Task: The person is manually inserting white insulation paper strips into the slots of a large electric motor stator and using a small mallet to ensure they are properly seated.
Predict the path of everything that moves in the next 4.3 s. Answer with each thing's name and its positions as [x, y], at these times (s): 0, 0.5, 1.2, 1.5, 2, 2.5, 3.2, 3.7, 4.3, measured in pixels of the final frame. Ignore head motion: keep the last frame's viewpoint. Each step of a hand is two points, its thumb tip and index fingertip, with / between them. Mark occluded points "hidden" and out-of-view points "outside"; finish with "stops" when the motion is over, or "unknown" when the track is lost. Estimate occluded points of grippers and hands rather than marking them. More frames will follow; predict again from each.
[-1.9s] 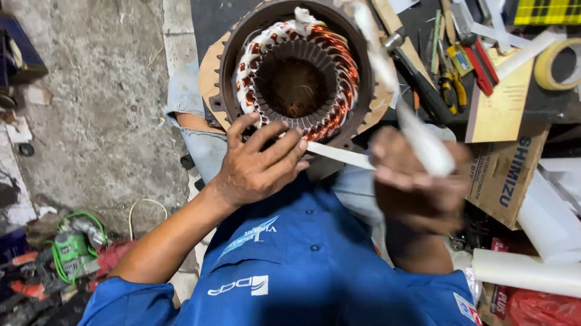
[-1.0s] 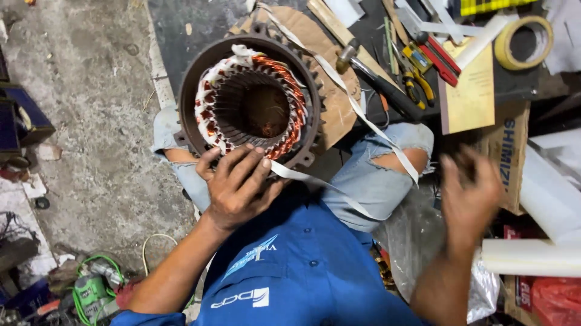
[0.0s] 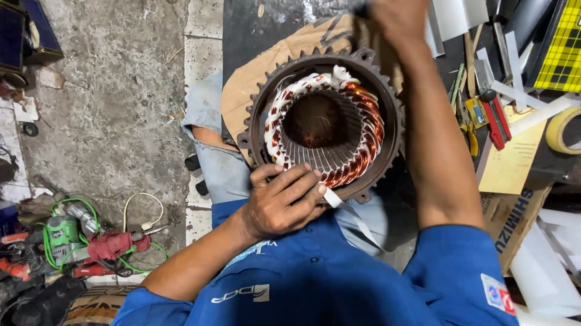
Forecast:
long white binding tape: [350, 213] [338, 207] [352, 236] [354, 213] [339, 199] [337, 196] [335, 196] [333, 196] [338, 215]
copper wire lacing needle: hidden [323, 193] [398, 294] [402, 239] [395, 215] [368, 218] [347, 205] [341, 204] [323, 171]
left hand: [326, 203]/[326, 190] [313, 243]/[331, 190] [325, 214]/[330, 190] [332, 202]/[329, 191] [326, 189]/[324, 188] [324, 186]/[323, 188] [326, 190]/[324, 189] [325, 196]/[323, 186] [325, 204]/[324, 196]

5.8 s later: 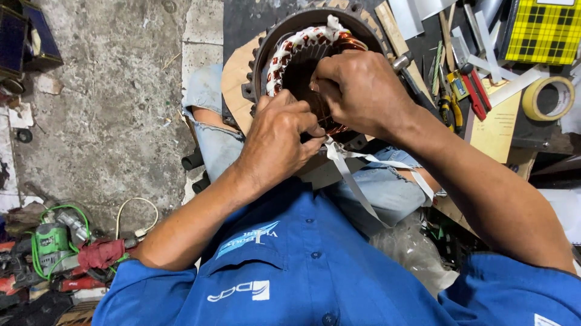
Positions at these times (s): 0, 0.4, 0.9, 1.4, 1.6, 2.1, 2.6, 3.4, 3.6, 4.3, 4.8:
long white binding tape: [350, 179] [349, 175] [337, 149] [346, 171] [345, 170] [343, 170] [337, 159] [337, 91] [345, 93] [351, 92] [351, 49]
copper wire lacing needle: [320, 107] [298, 89] hidden hidden hidden hidden hidden hidden hidden hidden hidden
right hand: [330, 88]/[325, 91] [308, 74]/[313, 82] [333, 24]/[321, 28] [330, 127]/[342, 117] [340, 69]/[334, 78] [348, 125]/[351, 132] [358, 44]/[347, 47] [368, 38]/[365, 42] [367, 50]/[359, 42] [378, 39]/[366, 48] [329, 101]/[335, 112]

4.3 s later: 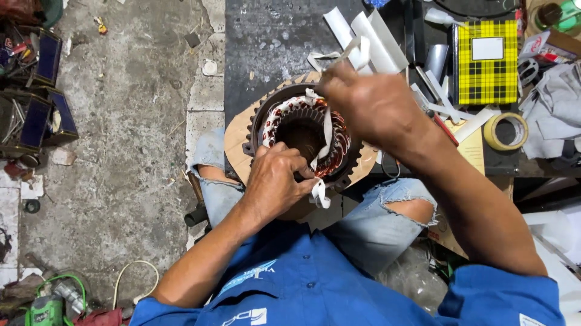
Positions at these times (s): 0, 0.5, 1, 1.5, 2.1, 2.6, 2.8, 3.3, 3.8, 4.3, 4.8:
long white binding tape: [327, 136] [324, 105] [338, 109] [325, 154] [325, 102] [317, 130] [304, 118] [315, 105] [306, 106] [303, 122] [305, 129]
left hand: [311, 182]/[306, 178] [310, 182]/[304, 178] [309, 183]/[304, 179] [312, 184]/[307, 179] [308, 180]/[305, 179] [309, 182]/[305, 180] [309, 182]/[305, 179] [308, 181]/[304, 176] [306, 181]/[305, 176] [287, 132]/[290, 131] [313, 144]/[305, 151]
right hand: [340, 96]/[333, 103] [311, 145]/[317, 153] [321, 154]/[323, 165] [346, 130]/[320, 127] [327, 132]/[314, 137] [328, 83]/[328, 80] [322, 105]/[341, 103] [309, 141]/[306, 138] [296, 127]/[295, 128] [295, 122]/[302, 127] [292, 108]/[297, 109]

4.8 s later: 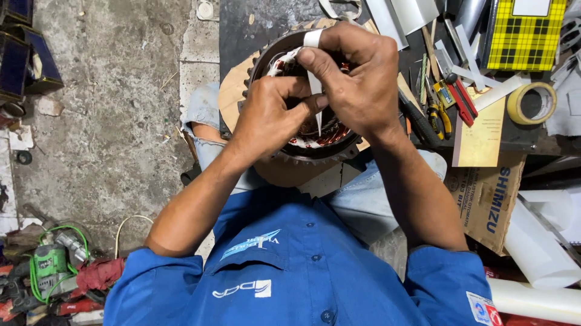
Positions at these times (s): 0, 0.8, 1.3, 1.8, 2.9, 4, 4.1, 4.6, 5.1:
long white binding tape: [315, 83] [309, 71] [307, 70] [300, 68] [295, 84] [297, 79] [297, 82] [295, 77] [302, 67]
small black-handled mallet: [416, 114] [401, 92] [437, 77] [378, 143] [367, 160] [366, 154] [366, 154] [428, 114] [395, 95]
left hand: [322, 103]/[313, 111] [316, 82]/[320, 90] [310, 74]/[310, 80] [303, 67]/[303, 78] [294, 66]/[292, 82] [294, 67]/[294, 79] [293, 67]/[294, 81] [294, 66]/[293, 82] [305, 67]/[300, 74]
right hand: [301, 55]/[307, 57] [411, 108]/[417, 103] [440, 102]/[440, 91] [401, 164]/[384, 135] [392, 161]/[369, 155] [390, 162]/[374, 152] [396, 164]/[380, 150] [434, 132]/[426, 106] [401, 87]/[414, 78]

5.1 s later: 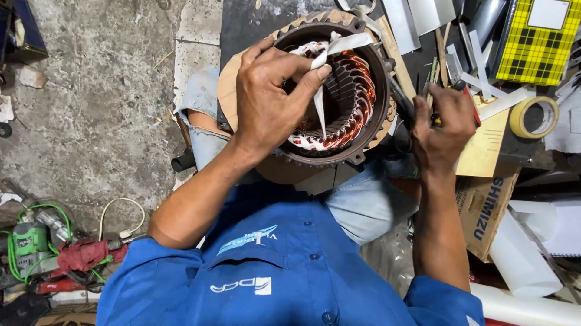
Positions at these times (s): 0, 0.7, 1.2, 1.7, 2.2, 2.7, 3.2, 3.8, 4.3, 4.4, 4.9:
electric motor stator with copper windings: [322, 93] [322, 93] [319, 93] [318, 89] [321, 88] [320, 87] [322, 86] [323, 75] [324, 79] stops
long white binding tape: [320, 69] [330, 84] [335, 95] [358, 102] [370, 141] [367, 120] [373, 119] [364, 135] [365, 131] [377, 163] [412, 214]
left hand: [323, 70]/[317, 76] [323, 68]/[320, 76] [319, 125]/[317, 126] [323, 140]/[318, 139] [317, 152]/[311, 133] [263, 100]/[250, 58] [264, 97]/[255, 53] [308, 151]/[309, 122] [323, 153]/[328, 135] stops
right hand: [414, 96]/[427, 87] [331, 96]/[330, 100] [329, 104]/[333, 105] [351, 119]/[352, 119] [359, 163]/[355, 162] [351, 153]/[352, 153] [355, 150]/[353, 153] [336, 185]/[327, 170] [349, 176]/[340, 167] [371, 195]/[381, 193] [566, 324]/[556, 304]

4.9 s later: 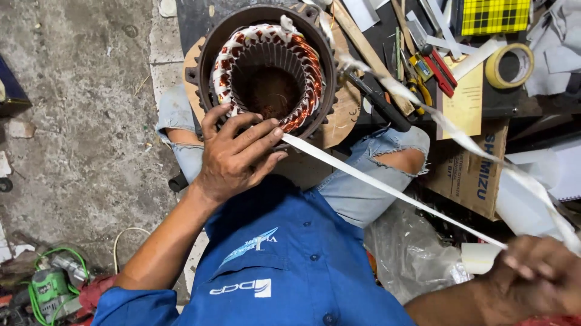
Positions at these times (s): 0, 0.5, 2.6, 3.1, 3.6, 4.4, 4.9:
electric motor stator with copper windings: [265, 76] [258, 78] [256, 87] [251, 90] [253, 88] [269, 81] [271, 81]
long white binding tape: [395, 192] [327, 160] [363, 206] [295, 164] [290, 157] [300, 145] [298, 144]
copper wire lacing needle: hidden hidden hidden [260, 168] [258, 181] [344, 148] [353, 130]
left hand: [284, 149]/[282, 132] [287, 153]/[277, 131] [283, 166]/[273, 141] [250, 172]/[272, 139] [247, 149]/[271, 137] [291, 159]/[282, 134] [285, 142]/[285, 137]
right hand: [563, 280]/[552, 261] [357, 61]/[362, 54] [553, 273]/[562, 256] [254, 180]/[255, 184] [272, 195]/[269, 190] [393, 116]/[391, 123] [377, 103]/[375, 109]

